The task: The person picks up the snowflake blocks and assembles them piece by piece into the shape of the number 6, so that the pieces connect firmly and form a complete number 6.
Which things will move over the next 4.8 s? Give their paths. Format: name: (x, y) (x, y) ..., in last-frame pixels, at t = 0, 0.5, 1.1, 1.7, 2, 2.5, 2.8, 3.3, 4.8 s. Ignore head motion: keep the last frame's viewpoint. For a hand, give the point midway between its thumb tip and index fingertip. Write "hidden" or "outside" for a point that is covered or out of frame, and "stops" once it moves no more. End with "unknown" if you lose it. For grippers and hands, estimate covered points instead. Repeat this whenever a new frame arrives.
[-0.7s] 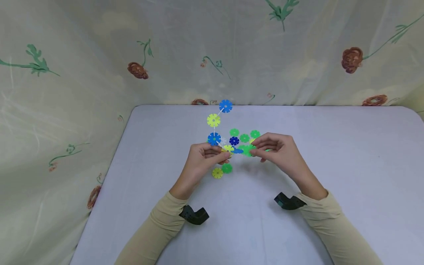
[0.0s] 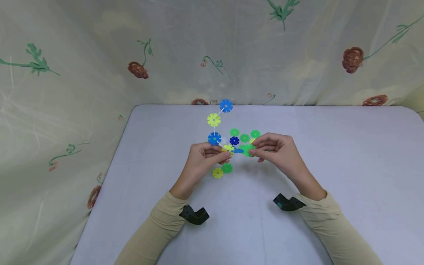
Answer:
green snowflake block: (248, 150) (247, 152) (246, 154) (246, 154) (245, 154) (245, 154) (244, 154) (243, 152) (242, 158)
right hand: (253, 148) (253, 150) (250, 152) (249, 153) stops

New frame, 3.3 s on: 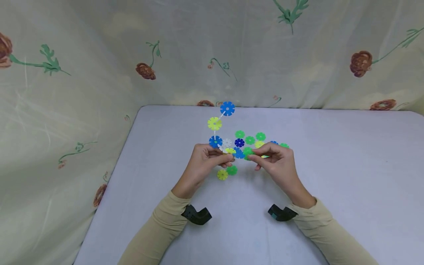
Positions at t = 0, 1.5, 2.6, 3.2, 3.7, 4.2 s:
chain of interlocked snowflake blocks: (215, 141) (224, 135) (223, 131) (223, 129) (225, 126) (224, 126)
right hand: (253, 155) (253, 157) (248, 156) (247, 156) (249, 151) (256, 148)

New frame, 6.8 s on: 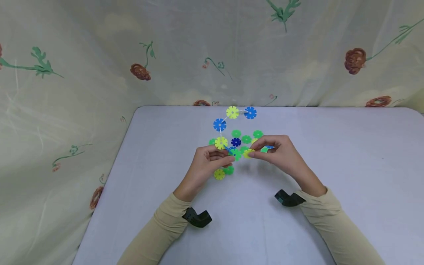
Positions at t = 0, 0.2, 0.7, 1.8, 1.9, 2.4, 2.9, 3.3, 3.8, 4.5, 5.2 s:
right hand: (251, 151) (251, 151) (249, 153) (246, 157) (246, 156) (246, 155) (246, 154) (245, 153) (253, 149) (270, 144) (271, 143)

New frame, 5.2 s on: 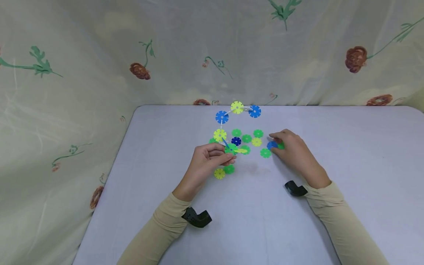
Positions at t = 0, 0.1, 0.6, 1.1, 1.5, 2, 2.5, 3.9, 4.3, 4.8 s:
blue snowflake block: (272, 146) (272, 146) (270, 144) (255, 148) (252, 150) (251, 149) (250, 149) (247, 151) stops
right hand: (271, 142) (271, 144) (268, 145) (257, 146) (254, 147) (253, 146) (252, 147) stops

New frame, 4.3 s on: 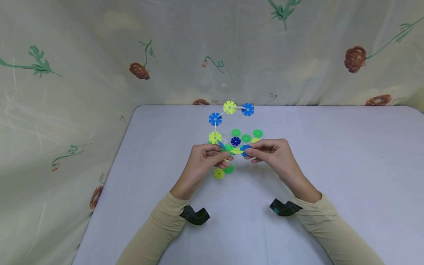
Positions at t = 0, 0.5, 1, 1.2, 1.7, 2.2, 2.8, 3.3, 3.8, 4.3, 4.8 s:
chain of interlocked snowflake blocks: (215, 119) (216, 118) (222, 115) (224, 115) stops
green snowflake block: (227, 149) (227, 147) (227, 146) (227, 146) (226, 145) (222, 147) stops
yellow snowflake block: (237, 151) (237, 150) (236, 151) (236, 151) (234, 149) (230, 152) stops
blue snowflake block: (246, 151) (246, 150) (246, 152) (245, 152) (242, 152) (239, 154) stops
right hand: (249, 148) (249, 146) (251, 149) (250, 150) (248, 150) (245, 153) (245, 153) (256, 149) (264, 149) (264, 154) (265, 156)

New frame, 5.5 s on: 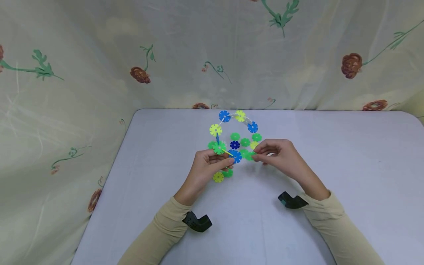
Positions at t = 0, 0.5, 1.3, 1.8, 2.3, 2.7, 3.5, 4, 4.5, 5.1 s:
chain of interlocked snowflake blocks: (225, 116) (225, 117) (234, 118) stops
green snowflake block: (251, 156) (247, 155) (244, 158) (243, 160) (243, 158) stops
right hand: (255, 155) (253, 154) (250, 159) (248, 160) (248, 158) (248, 157) (262, 148) (275, 145) (280, 147) (278, 149)

